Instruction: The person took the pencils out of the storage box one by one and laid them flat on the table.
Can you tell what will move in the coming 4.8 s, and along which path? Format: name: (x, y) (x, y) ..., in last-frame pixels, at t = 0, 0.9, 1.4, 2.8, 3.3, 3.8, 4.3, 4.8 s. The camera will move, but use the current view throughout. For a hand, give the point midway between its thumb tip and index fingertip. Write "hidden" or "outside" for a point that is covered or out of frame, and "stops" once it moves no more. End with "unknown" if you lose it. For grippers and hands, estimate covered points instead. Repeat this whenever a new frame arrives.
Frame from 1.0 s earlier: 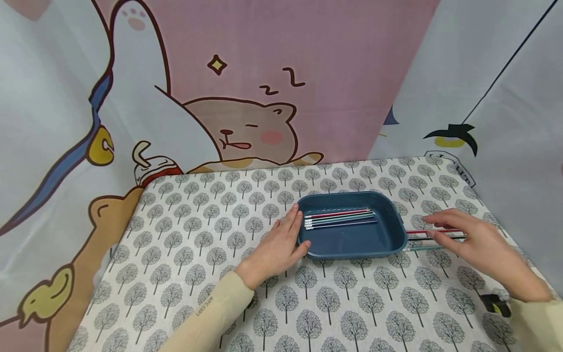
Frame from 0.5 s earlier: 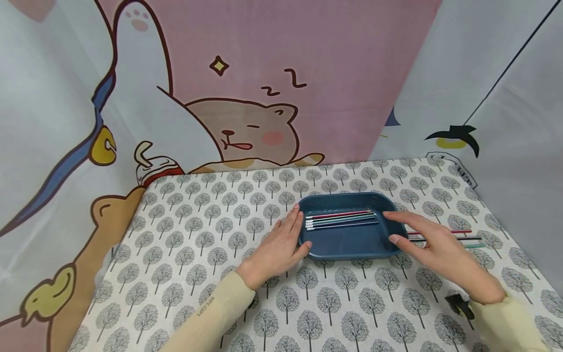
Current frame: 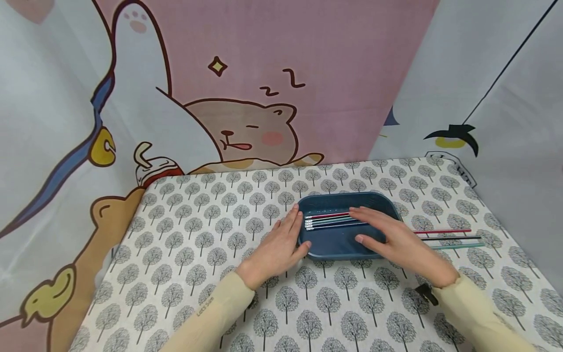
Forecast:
dark blue pencil: (341, 225) (341, 225) (341, 225) (347, 234) (347, 234) (350, 230) (355, 224) (365, 222)
right hand: (360, 226) (333, 228) (331, 230) (338, 238) (338, 238) (339, 232) (342, 225) (354, 224)

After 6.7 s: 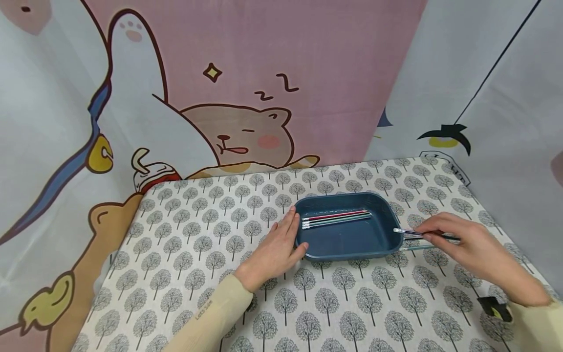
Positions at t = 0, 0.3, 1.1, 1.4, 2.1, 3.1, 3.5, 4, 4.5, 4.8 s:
dark blue pencil: (435, 236) (445, 241) (451, 252) (449, 254) stops
right hand: (429, 237) (439, 243) (443, 256) (439, 258) (435, 258) (434, 259) (433, 258) (435, 245) (414, 234) (391, 229)

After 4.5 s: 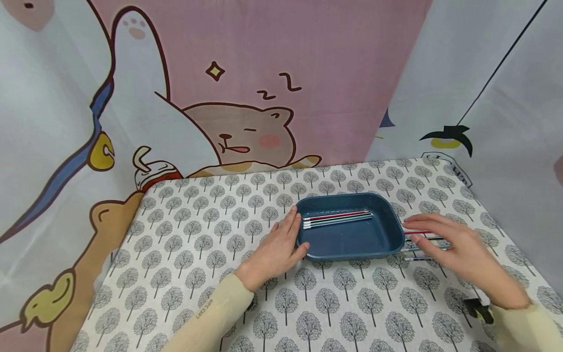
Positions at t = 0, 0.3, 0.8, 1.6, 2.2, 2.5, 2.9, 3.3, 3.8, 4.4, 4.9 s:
dark blue pencil: (338, 223) (338, 223) (338, 223) (338, 223) (338, 223) (340, 226) (342, 229) (346, 234) (346, 236) (347, 234) (349, 230)
right hand: (416, 235) (393, 230) (359, 224) (329, 226) (328, 231) (330, 234) (331, 237) (335, 240) (335, 241) (334, 238) (336, 233)

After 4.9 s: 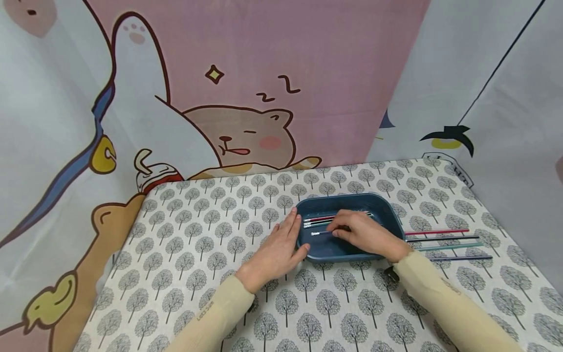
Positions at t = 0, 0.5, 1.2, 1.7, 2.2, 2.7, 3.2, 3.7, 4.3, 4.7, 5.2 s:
dark blue pencil: (349, 231) (359, 227) (373, 220) (394, 217) (418, 216) (430, 214) (437, 213) (437, 218) (435, 222) stops
right hand: (336, 234) (345, 229) (362, 224) (384, 220) (411, 218) (424, 215) (429, 213) (424, 219) (418, 224) stops

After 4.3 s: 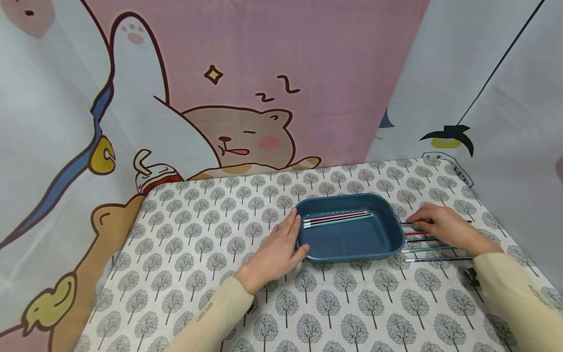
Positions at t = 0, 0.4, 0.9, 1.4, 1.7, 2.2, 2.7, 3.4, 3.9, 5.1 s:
teal pencil: (338, 221) (338, 221) (338, 221) (338, 221) (338, 221) (338, 221) (338, 221) (338, 221) (338, 221) (343, 234)
right hand: (418, 224) (417, 226) (417, 226) (417, 211) (406, 206) (372, 209) (350, 213) (333, 220) (330, 223) (335, 238)

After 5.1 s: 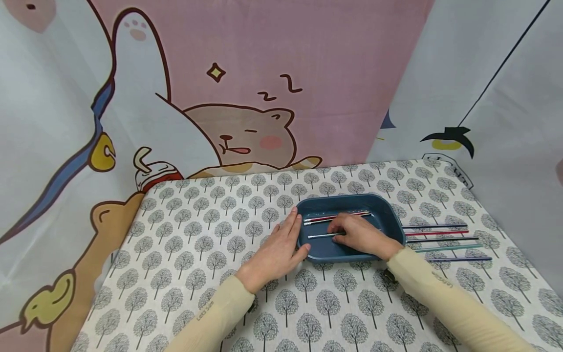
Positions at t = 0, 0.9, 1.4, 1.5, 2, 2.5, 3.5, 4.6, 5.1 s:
teal pencil: (344, 234) (346, 235) (349, 227) (350, 226) (356, 220) (368, 215) (407, 199) (432, 196) (439, 196)
right hand: (336, 237) (337, 237) (339, 228) (340, 227) (345, 222) (361, 217) (404, 200) (428, 196) (436, 194)

